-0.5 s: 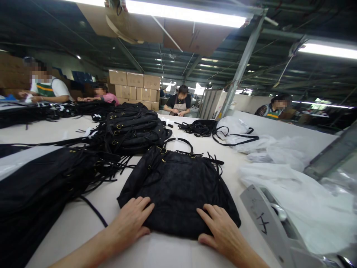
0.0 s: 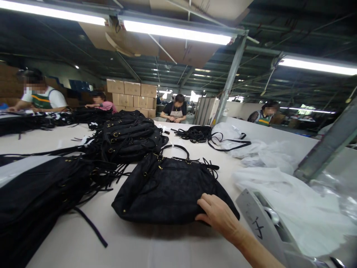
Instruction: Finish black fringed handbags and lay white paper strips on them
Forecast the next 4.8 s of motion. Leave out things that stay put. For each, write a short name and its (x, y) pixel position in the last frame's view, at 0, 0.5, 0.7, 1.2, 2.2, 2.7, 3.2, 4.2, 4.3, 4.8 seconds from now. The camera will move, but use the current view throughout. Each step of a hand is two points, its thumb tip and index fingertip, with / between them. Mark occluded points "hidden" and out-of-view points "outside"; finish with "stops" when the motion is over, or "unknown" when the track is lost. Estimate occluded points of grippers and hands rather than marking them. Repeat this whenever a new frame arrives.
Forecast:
black fringed handbag: (173, 188) (177, 196) (177, 195) (178, 195) (173, 180) (174, 184) (169, 183) (166, 182) (165, 183) (168, 185)
right hand: (196, 215)/(201, 209) (200, 236)/(200, 225) (200, 234)/(199, 227) (200, 223)/(202, 215) (186, 188)/(189, 187) (206, 210)/(206, 194) (204, 194)/(208, 189) (219, 191)/(219, 189) (218, 193)/(221, 193) (207, 206)/(201, 182)

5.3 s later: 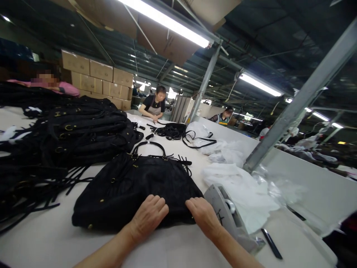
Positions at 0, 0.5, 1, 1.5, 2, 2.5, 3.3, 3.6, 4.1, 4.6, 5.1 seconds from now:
black fringed handbag: (139, 190) (141, 190) (142, 191) (140, 192) (144, 191) (144, 191) (152, 190) stops
left hand: (162, 207)/(164, 213) (159, 211)/(169, 206) (158, 204)/(168, 196) (168, 205)/(171, 206) (166, 229)/(167, 220) (168, 225)/(177, 219) (164, 237)/(160, 239) (78, 234)/(77, 219) (92, 214)/(90, 218) (114, 245)/(125, 228) (108, 248)/(121, 233)
right hand: (193, 206)/(188, 207) (204, 206)/(194, 202) (197, 222)/(192, 216) (182, 221)/(174, 212) (196, 219)/(185, 215) (206, 219)/(195, 210) (151, 195)/(148, 198) (152, 202)/(147, 201) (147, 207)/(144, 205) (146, 211)/(141, 208) (134, 220)/(137, 210)

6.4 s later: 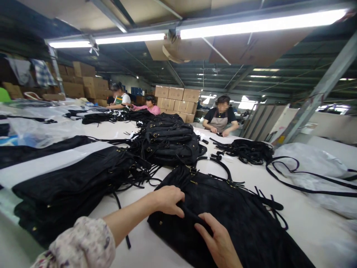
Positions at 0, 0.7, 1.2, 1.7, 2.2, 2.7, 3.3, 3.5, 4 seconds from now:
black fringed handbag: (223, 222) (219, 222) (225, 228) (223, 231) (220, 230) (223, 236) (220, 236) (217, 229) (211, 226)
left hand: (181, 215)/(181, 206) (188, 219)/(184, 212) (176, 230)/(179, 206) (162, 212)/(167, 208) (159, 214)/(158, 219) (153, 223)/(158, 224) (201, 253)/(213, 248) outside/(222, 259) outside/(221, 267)
right hand: (196, 223)/(195, 221) (197, 232)/(199, 220) (192, 234)/(199, 223) (203, 247)/(190, 227) (207, 252)/(185, 236) outside/(193, 254) outside outside outside/(230, 259)

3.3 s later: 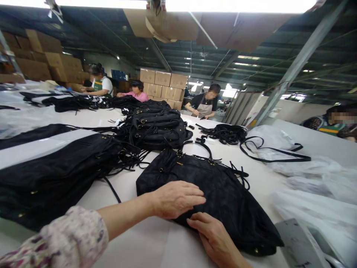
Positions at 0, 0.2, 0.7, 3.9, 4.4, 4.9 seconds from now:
black fringed handbag: (201, 197) (199, 193) (194, 192) (193, 175) (190, 178) (191, 180)
left hand: (186, 211)/(195, 206) (187, 228)/(201, 213) (186, 228)/(200, 218) (172, 156)/(169, 160) (161, 180)/(159, 176) (155, 184)/(152, 183)
right hand: (199, 228)/(185, 227) (205, 219)/(196, 224) (214, 243)/(208, 213) unknown

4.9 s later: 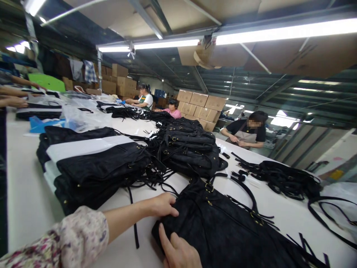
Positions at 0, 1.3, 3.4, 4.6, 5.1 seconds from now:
black fringed handbag: (226, 234) (219, 226) (240, 260) (216, 251) (222, 228)
left hand: (176, 217)/(173, 214) (166, 234)/(166, 225) (197, 231)/(214, 227) unknown
right hand: (172, 249)/(160, 225) (178, 240)/(175, 224) outside/(202, 248) outside unknown

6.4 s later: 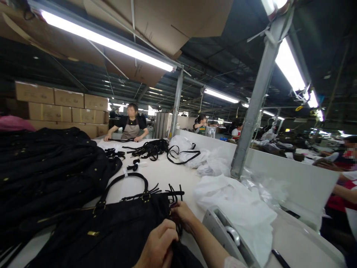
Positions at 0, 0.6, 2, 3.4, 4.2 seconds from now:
black fringed handbag: (117, 238) (121, 249) (122, 254) (124, 257) (122, 258)
left hand: (172, 245)/(177, 248) (176, 249)/(190, 246) outside (193, 254)/(198, 265) outside
right hand: (165, 208)/(167, 208) (192, 230)/(196, 236) outside outside outside

